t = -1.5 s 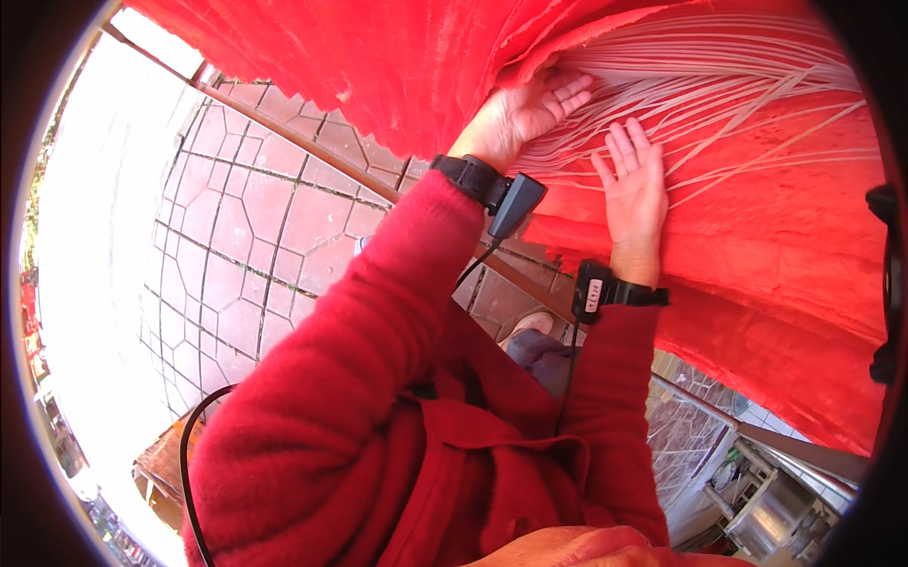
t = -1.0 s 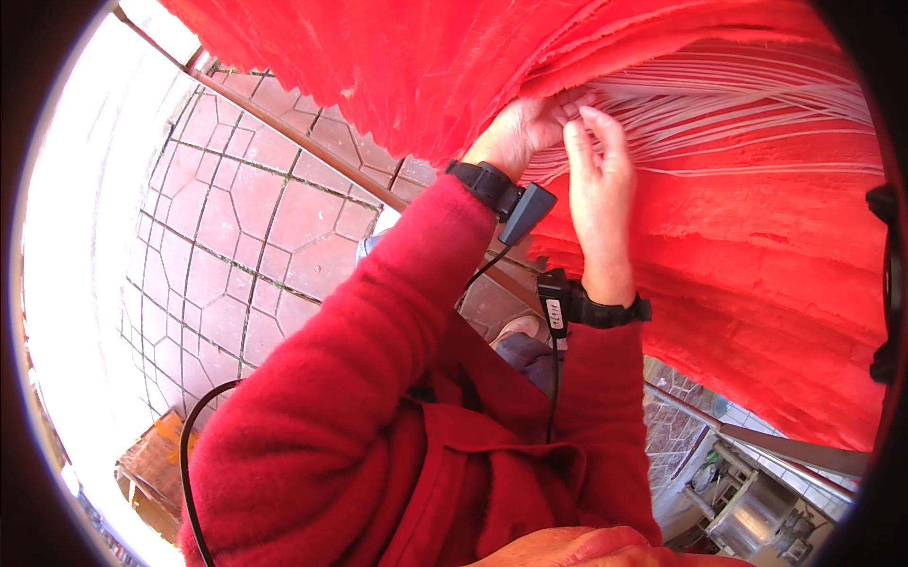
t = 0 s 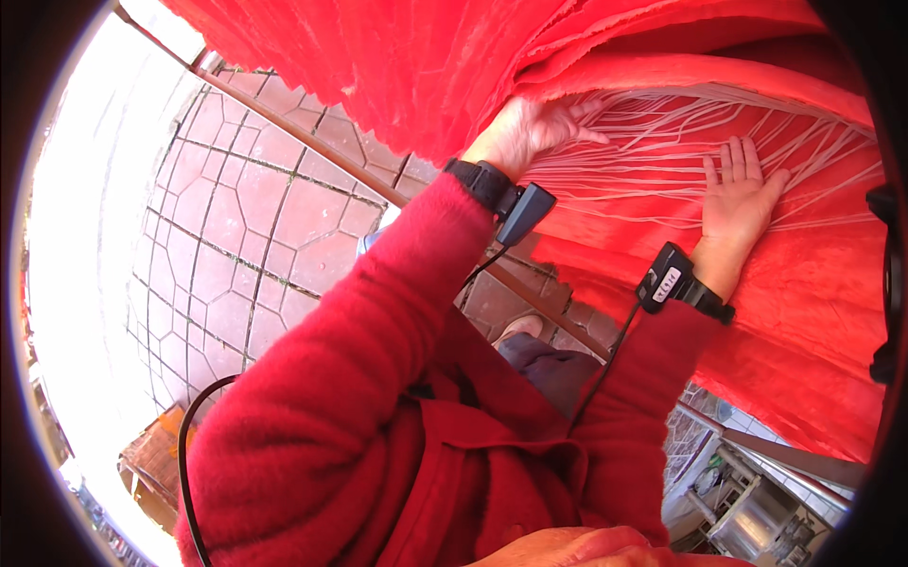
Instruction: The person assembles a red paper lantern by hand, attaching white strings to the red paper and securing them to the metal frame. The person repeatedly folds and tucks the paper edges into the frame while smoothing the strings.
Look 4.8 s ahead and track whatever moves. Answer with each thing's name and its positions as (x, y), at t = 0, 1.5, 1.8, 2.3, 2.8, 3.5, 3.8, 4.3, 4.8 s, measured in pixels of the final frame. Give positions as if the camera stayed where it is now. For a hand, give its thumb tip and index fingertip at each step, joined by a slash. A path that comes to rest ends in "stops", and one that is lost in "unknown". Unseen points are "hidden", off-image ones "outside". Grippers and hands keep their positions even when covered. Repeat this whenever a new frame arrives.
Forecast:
red pleated lantern paper: (610, 128) (599, 179) (601, 161) (566, 132) (576, 101) (641, 101) (622, 123) (675, 122) (700, 99)
bundle of white strings: (688, 139) (677, 157) (673, 150) (639, 169) (604, 182) (636, 204) (636, 207) (767, 154) (787, 154)
left hand: (552, 57)/(585, 59) (580, 163)/(580, 161) (560, 178)/(564, 173) (548, 191)/(545, 159) (552, 171)/(559, 164) (554, 170)/(564, 171) (559, 178)/(552, 174) (619, 208)/(609, 168) (678, 266)/(692, 240)
right hand: (788, 168)/(740, 136) (658, 199)/(647, 176) (593, 209)/(580, 210) (434, 369)/(434, 362) (422, 376)/(414, 378) (427, 336)/(421, 336) (464, 249)/(464, 240) (721, 173)/(732, 144) (740, 178)/(738, 143)

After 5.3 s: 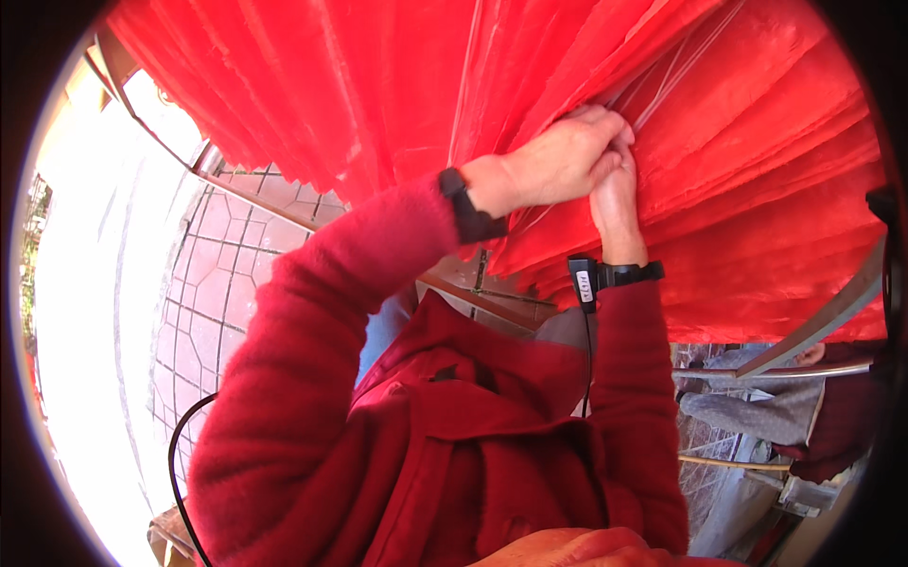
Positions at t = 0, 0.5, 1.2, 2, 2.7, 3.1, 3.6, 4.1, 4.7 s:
red pleated lantern paper: (567, 99) (541, 74) (518, 145) (534, 119) (536, 61) (592, 54) (598, 55) (577, 69) (592, 109)
bundle of white strings: (645, 92) (616, 75) (588, 127) (606, 113) (634, 86) (668, 68) (666, 61) (646, 81) (686, 109)
left hand: (612, 160)/(626, 141) (545, 119)/(570, 95) (515, 66)/(524, 53) (563, 155)/(592, 111) (563, 119)/(570, 72) (637, 109)/(598, 10) (608, 53)/(605, 27) (585, 41)/(574, 10) (625, 186)/(643, 149)
right hand: (601, 136)/(591, 119) (603, 134)/(624, 111) (675, 138)/(691, 127) (585, 151)/(611, 125) (626, 138)/(640, 115) (665, 130)/(688, 116) (673, 121)/(695, 92) (691, 121)/(718, 106) (656, 129)/(659, 121)

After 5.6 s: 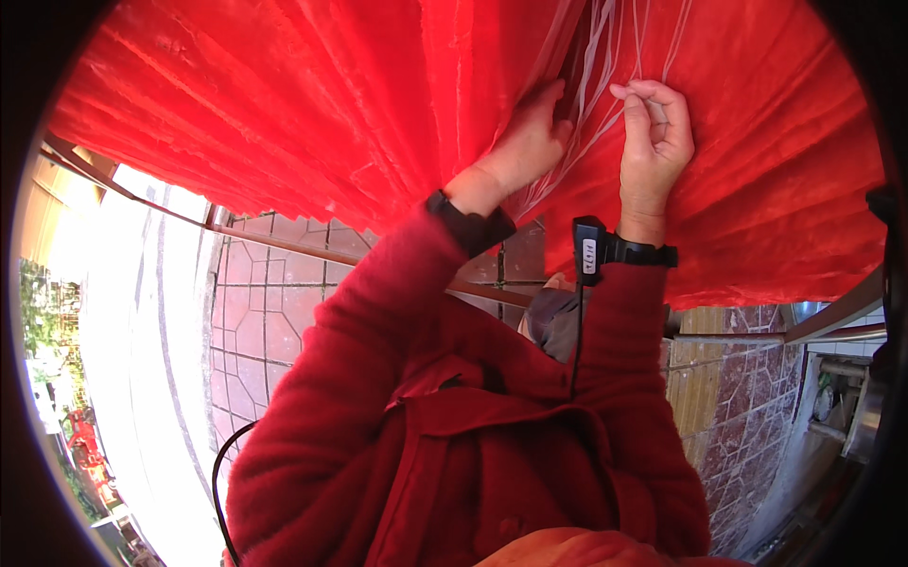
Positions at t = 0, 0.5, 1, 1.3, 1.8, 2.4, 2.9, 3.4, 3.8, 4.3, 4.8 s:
red pleated lantern paper: (532, 85) (521, 93) (522, 56) (516, 40) (508, 31) (497, 106) (490, 142) (491, 123) (497, 107) (494, 102) (492, 95)
bundle of white strings: (596, 78) (576, 88) (584, 31) (606, 3) (597, 23) (575, 91) (556, 122) (555, 95) (561, 65) (570, 57) (568, 66)
left hand: (565, 125)/(561, 86) (533, 119)/(527, 92) (552, 60)/(562, 57) (570, 83)/(561, 71) (476, 56)/(480, 47) (431, 44)/(442, 32) (456, 59)/(462, 52) (490, 58)/(490, 52) (500, 53)/(501, 52) (491, 56)/(503, 56) (460, 51)/(463, 47)
right hand: (631, 94)/(639, 78) (595, 93)/(591, 71) (566, 83)/(554, 59) (560, 76)/(561, 39) (635, 61)/(675, 34) (654, 63)/(690, 41) (623, 72)/(648, 38) (578, 81)/(568, 52) (519, 116)/(517, 82) (525, 96)/(542, 68) (587, 76)/(610, 71)

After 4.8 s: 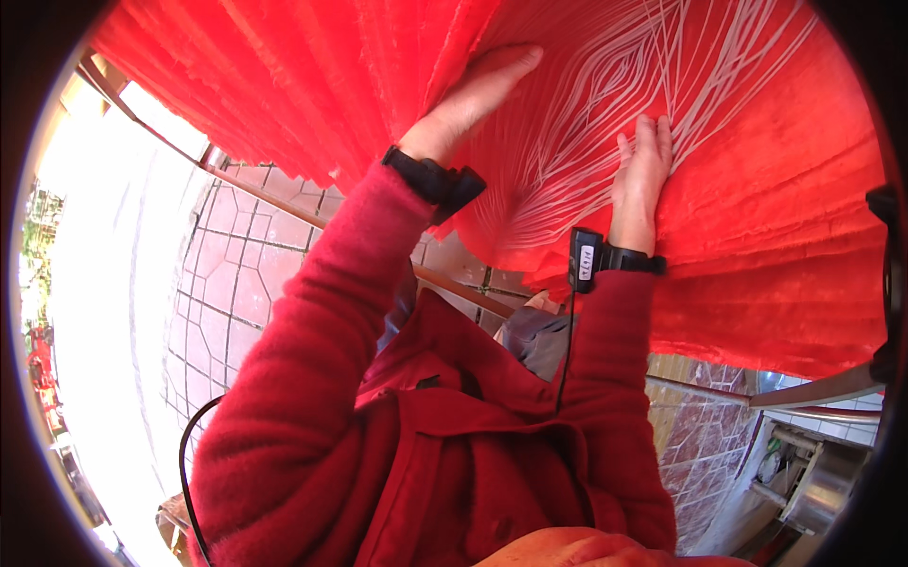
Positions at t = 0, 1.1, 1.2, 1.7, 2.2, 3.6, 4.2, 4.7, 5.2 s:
red pleated lantern paper: (546, 106) (536, 126) (532, 124) (517, 123) (521, 118) (553, 89) (554, 83) (551, 80) (553, 94)
bundle of white strings: (624, 99) (617, 114) (620, 112) (613, 112) (612, 120) (627, 107) (625, 93) (643, 87) (659, 99)
left hand: (536, 54)/(534, 50) (538, 60)/(534, 51) (544, 62)/(541, 53) (553, 72)/(545, 61) (553, 70)/(548, 61) (577, 129)/(588, 103) (574, 124)/(591, 108) (577, 145)/(592, 116) (536, 113)/(542, 72)
right hand: (643, 116)/(661, 116) (576, 131)/(579, 116) (559, 138)/(557, 125) (522, 167)/(526, 154) (521, 150)/(529, 140) (554, 180)/(557, 179) (550, 170)/(541, 175) (572, 88)/(588, 74) (664, 105)/(676, 106)

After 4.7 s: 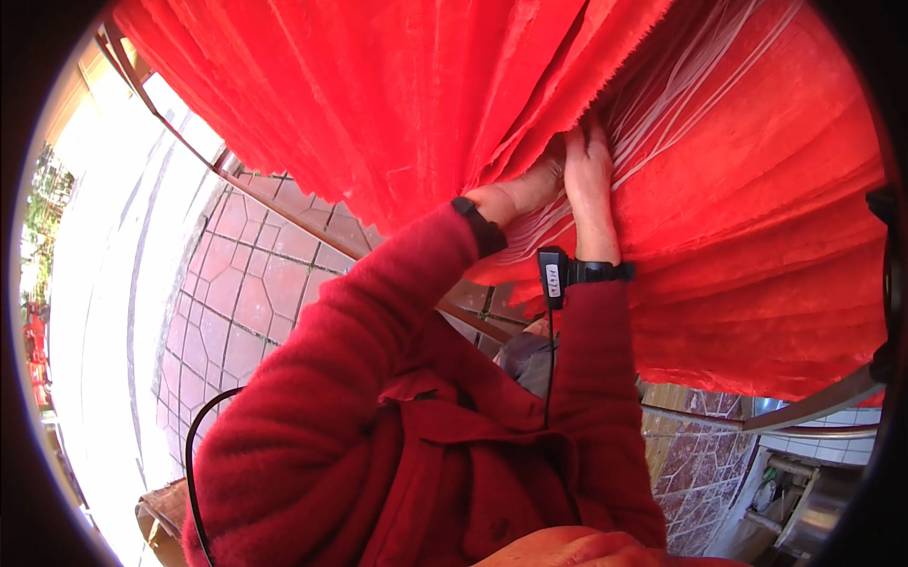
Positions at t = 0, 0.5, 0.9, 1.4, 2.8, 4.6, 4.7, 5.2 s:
red pleated lantern paper: (553, 113) (555, 127) (561, 135) (581, 130) (561, 161) (569, 155) (585, 147) (576, 110)
bundle of white strings: (638, 120) (653, 132) (642, 145) (647, 147) (613, 175) (602, 213) (649, 179) (630, 92)
left hand: (575, 175)/(590, 147) (538, 144)/(546, 105) (529, 124)/(525, 80) (549, 139)/(547, 104) (543, 158)/(540, 124) (530, 208)/(537, 180) (560, 194)/(558, 158) (586, 125)/(579, 103)
right hand: (572, 121)/(588, 108) (656, 137)/(670, 138) (686, 150)/(685, 149) (676, 145)/(673, 141) (629, 139)/(628, 118) (597, 160)/(591, 151) (615, 161)/(607, 154) (664, 168)/(669, 149)

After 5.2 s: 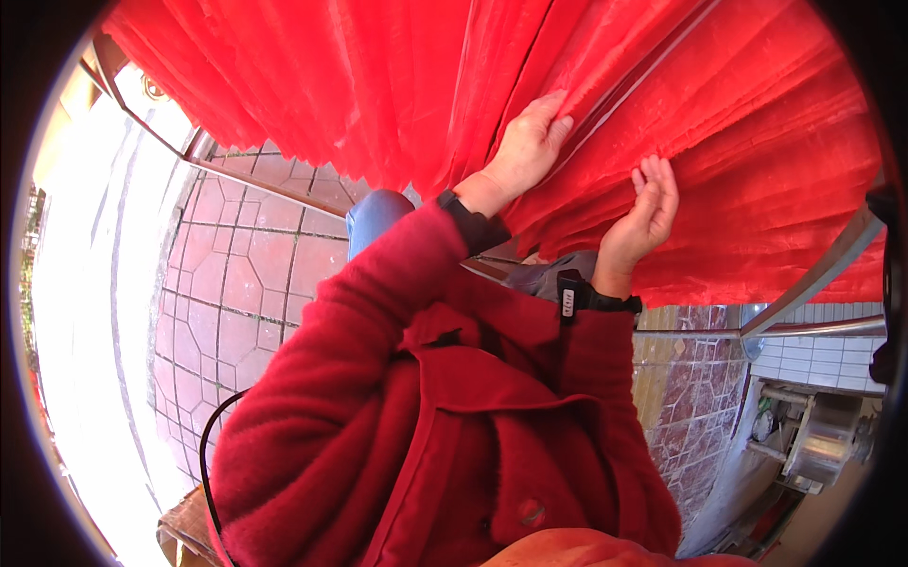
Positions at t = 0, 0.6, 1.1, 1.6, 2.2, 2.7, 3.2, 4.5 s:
red pleated lantern paper: (560, 106) (568, 63) (558, 46) (542, 50) (534, 34) (535, 52) (539, 54) (572, 53)
left hand: (571, 125)/(564, 95) (594, 118)/(593, 85) (558, 48)/(530, 14) (515, 24)/(514, 16) (571, 64)/(567, 48) (493, 12)/(492, 10) (588, 96)/(587, 52) (575, 76)/(586, 71)
right hand: (653, 180)/(661, 156) (610, 90)/(618, 78) (683, 117)/(657, 105) (715, 140)/(700, 127) (601, 61)/(638, 35) (683, 87)/(665, 84) (613, 91)/(613, 83) (594, 98)/(609, 78)

